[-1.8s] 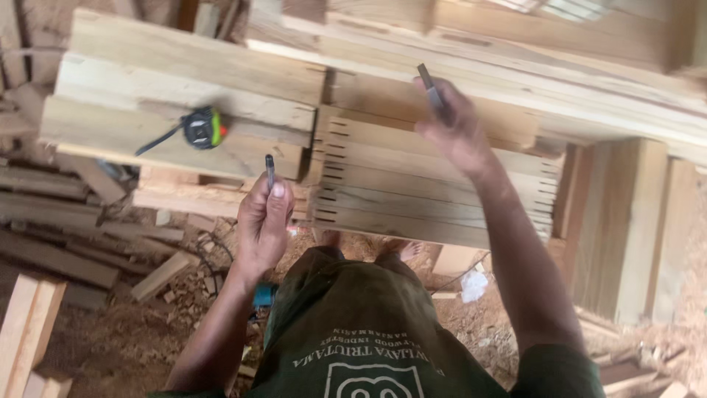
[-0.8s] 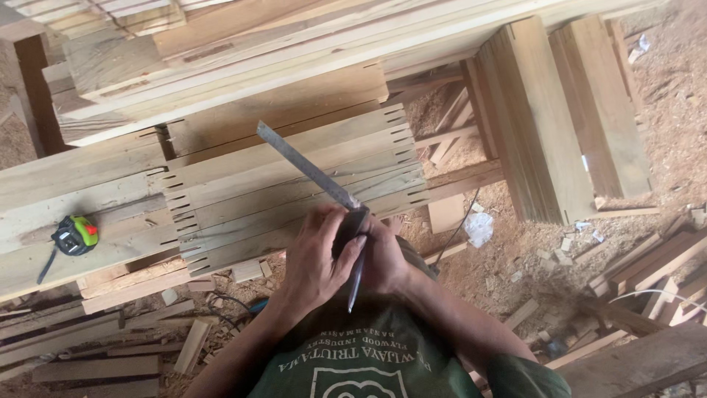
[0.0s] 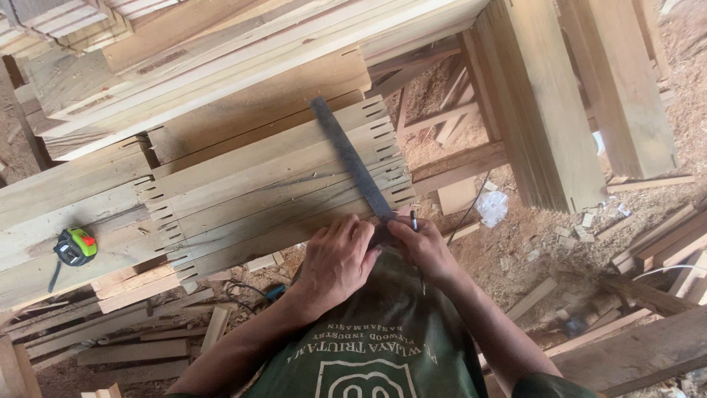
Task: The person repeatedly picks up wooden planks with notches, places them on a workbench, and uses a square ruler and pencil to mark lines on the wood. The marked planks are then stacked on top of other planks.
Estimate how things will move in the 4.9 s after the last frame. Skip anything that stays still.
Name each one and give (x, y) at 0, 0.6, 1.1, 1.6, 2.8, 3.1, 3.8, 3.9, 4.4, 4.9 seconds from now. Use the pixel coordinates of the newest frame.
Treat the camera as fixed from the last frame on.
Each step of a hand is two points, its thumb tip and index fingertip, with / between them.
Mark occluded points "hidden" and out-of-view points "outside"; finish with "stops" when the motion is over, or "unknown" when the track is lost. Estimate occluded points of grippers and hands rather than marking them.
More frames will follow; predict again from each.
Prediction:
dark metal square ruler: (356, 169) (363, 152) stops
dark pencil: (418, 249) (415, 236) (413, 232) (413, 232) (432, 228) (488, 182) (408, 154) (417, 164) (420, 202) (416, 223)
left hand: (377, 256)/(368, 229) (370, 244)/(375, 187) stops
right hand: (395, 223)/(383, 233) (393, 215)/(380, 222) (391, 217)/(381, 229) (390, 218)/(381, 230) (418, 222)/(404, 239) (495, 165)/(470, 184) (396, 140)/(393, 154) (407, 148)/(399, 158) (416, 186)/(405, 186) (413, 203)/(403, 202)

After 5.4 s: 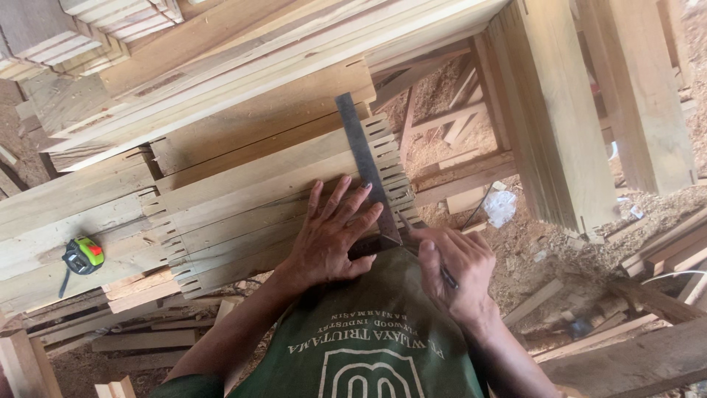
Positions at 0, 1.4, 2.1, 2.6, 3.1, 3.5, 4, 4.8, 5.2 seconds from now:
dark metal square ruler: (366, 170) (367, 171) (374, 168) (226, 190) (93, 185) (101, 179) stops
dark pencil: (433, 260) (452, 269) (407, 244) (387, 236) (450, 187) (445, 198) (437, 202) hidden hidden
left hand: (375, 256)/(376, 205) (373, 257)/(377, 206) (375, 261)/(378, 206) (256, 261)/(254, 255) (126, 201)/(110, 205) (156, 272)/(162, 255) (200, 294)/(178, 267) (228, 289)/(183, 262) (232, 300)/(179, 281)
right hand: (430, 239)/(418, 240) (441, 244)/(440, 266) (387, 237)/(380, 244) (361, 231)/(352, 228) (436, 172)/(426, 169) (433, 185)/(423, 187) (425, 184)/(414, 193) (298, 285)/(267, 235) (283, 285)/(278, 230)

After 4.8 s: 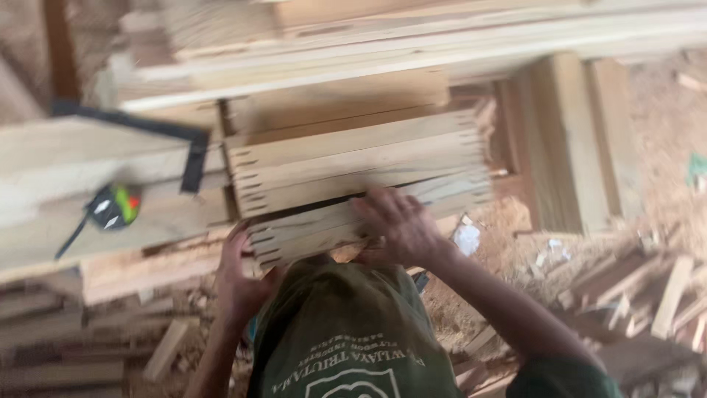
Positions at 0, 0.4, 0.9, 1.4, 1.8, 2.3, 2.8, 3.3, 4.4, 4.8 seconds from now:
dark pencil: hidden hidden (415, 242) outside (695, 181) (666, 110) outside outside (465, 125) (477, 101)
bundle of grey-streaked notched planks: (370, 216) (369, 228) (376, 246) (664, 165) (657, 187) (674, 156) outside outside outside outside
bundle of pale notched planks: (353, 149) (353, 149) (353, 149) (353, 149) (353, 149) (353, 149) (353, 149) (353, 149) (355, 153) (362, 133)
left hand: (290, 261)/(251, 223) (290, 274)/(250, 241) (293, 310)/(265, 260) (419, 226)/(408, 175) (458, 198)/(451, 160) (497, 208)/(490, 177) (684, 200)/(547, 116) outside (277, 157)/(223, 145) (277, 138)/(215, 129)
right hand: (362, 263)/(355, 202) (355, 258)/(363, 200) (398, 261)/(401, 211) (668, 211)/(700, 199) (665, 176)/(666, 180) (690, 169)/(679, 154) outside outside (459, 124)/(461, 114) (465, 98)/(466, 104)

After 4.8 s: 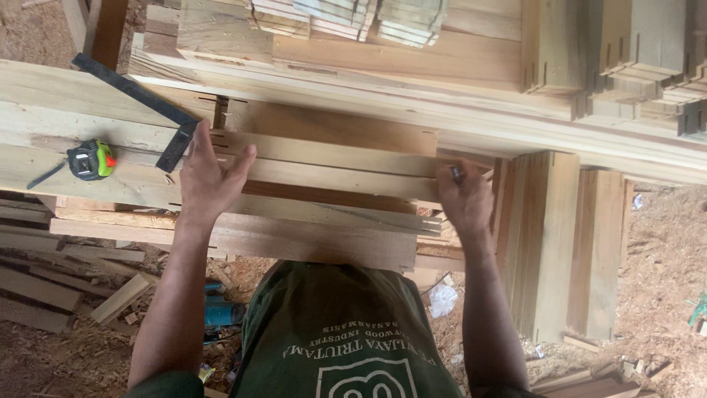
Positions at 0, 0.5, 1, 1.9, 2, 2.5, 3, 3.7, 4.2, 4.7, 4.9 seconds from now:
dark pencil: (456, 174) (452, 169) (536, 172) outside outside outside outside (604, 77) (518, 264) (477, 236) (468, 230)
bundle of grey-streaked notched planks: (337, 13) (337, 13) (337, 13) outside outside outside outside stops
bundle of pale notched planks: (331, 168) (347, 155) (375, 159) outside outside outside outside stops
yellowish notched plank: (658, 33) (658, 33) (658, 33) (658, 33) (658, 33) (658, 33) (658, 33) outside (602, 130) (388, 177) (341, 190)
left hand: (251, 147)/(203, 121) (301, 185)/(292, 105) (311, 187)/(301, 130) outside outside outside outside (433, 144)/(427, 146) (561, 84)/(557, 96) (339, 196)/(350, 167) (332, 209)/(344, 177)
right hand: (445, 167)/(446, 172) (428, 191)/(461, 133) (485, 182)/(512, 121) outside outside outside outside (584, 67)/(643, 43) (481, 208)/(512, 215) (521, 216)/(514, 203) (459, 217)/(453, 205)

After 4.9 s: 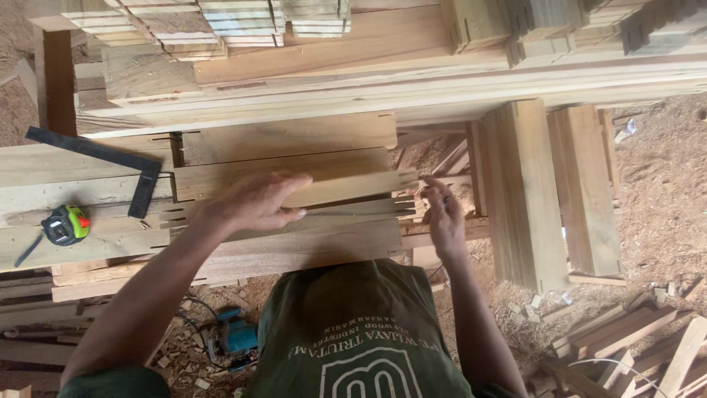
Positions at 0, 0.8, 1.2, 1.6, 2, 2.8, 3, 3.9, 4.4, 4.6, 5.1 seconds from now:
dark pencil: (445, 201) (524, 97) (579, 24) (518, 134) (435, 285) hidden hidden (459, 257) hidden hidden hidden
greyish notched plank: (544, 17) (544, 17) outside outside (443, 134) (380, 205) (384, 240) (304, 268) (294, 242) stops
left hand: (305, 214)/(310, 180) (316, 234)/(298, 180) (313, 228)/(295, 178) (337, 222)/(329, 175) (426, 177)/(434, 153) (298, 281)/(345, 244) (315, 282)/(355, 268) (287, 280)/(299, 263) (200, 255)/(182, 244) (206, 257)/(158, 252) (206, 255)/(177, 240)
right hand: (432, 191)/(426, 181) (519, 81)/(553, 59) (523, 36)/(556, 24) (523, 49)/(539, 81) (366, 265)/(396, 263) (412, 236)/(376, 187) (422, 248)/(374, 188) (436, 249)/(430, 241) (421, 231)/(423, 213) stops

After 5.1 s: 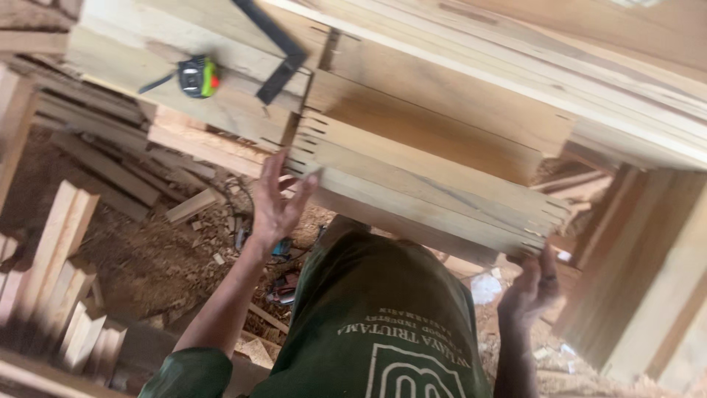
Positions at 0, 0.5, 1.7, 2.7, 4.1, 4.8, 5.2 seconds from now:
dark pencil: hidden (540, 278) (562, 260) hidden hidden (588, 270) hidden
greyish notched plank: (414, 208) (405, 204) (414, 203) (388, 214) stops
tan notched plank: hidden hidden hidden hidden hidden (654, 212) (596, 285)
left hand: (312, 174)/(289, 144) (312, 168)/(299, 139) (313, 155)/(295, 122) (294, 193)/(259, 168) (359, 261)/(354, 241) (478, 309)/(514, 239) (375, 303)/(439, 257)
right hand: (533, 259)/(539, 239) (531, 255)/(536, 237) (554, 236)/(548, 224) unknown

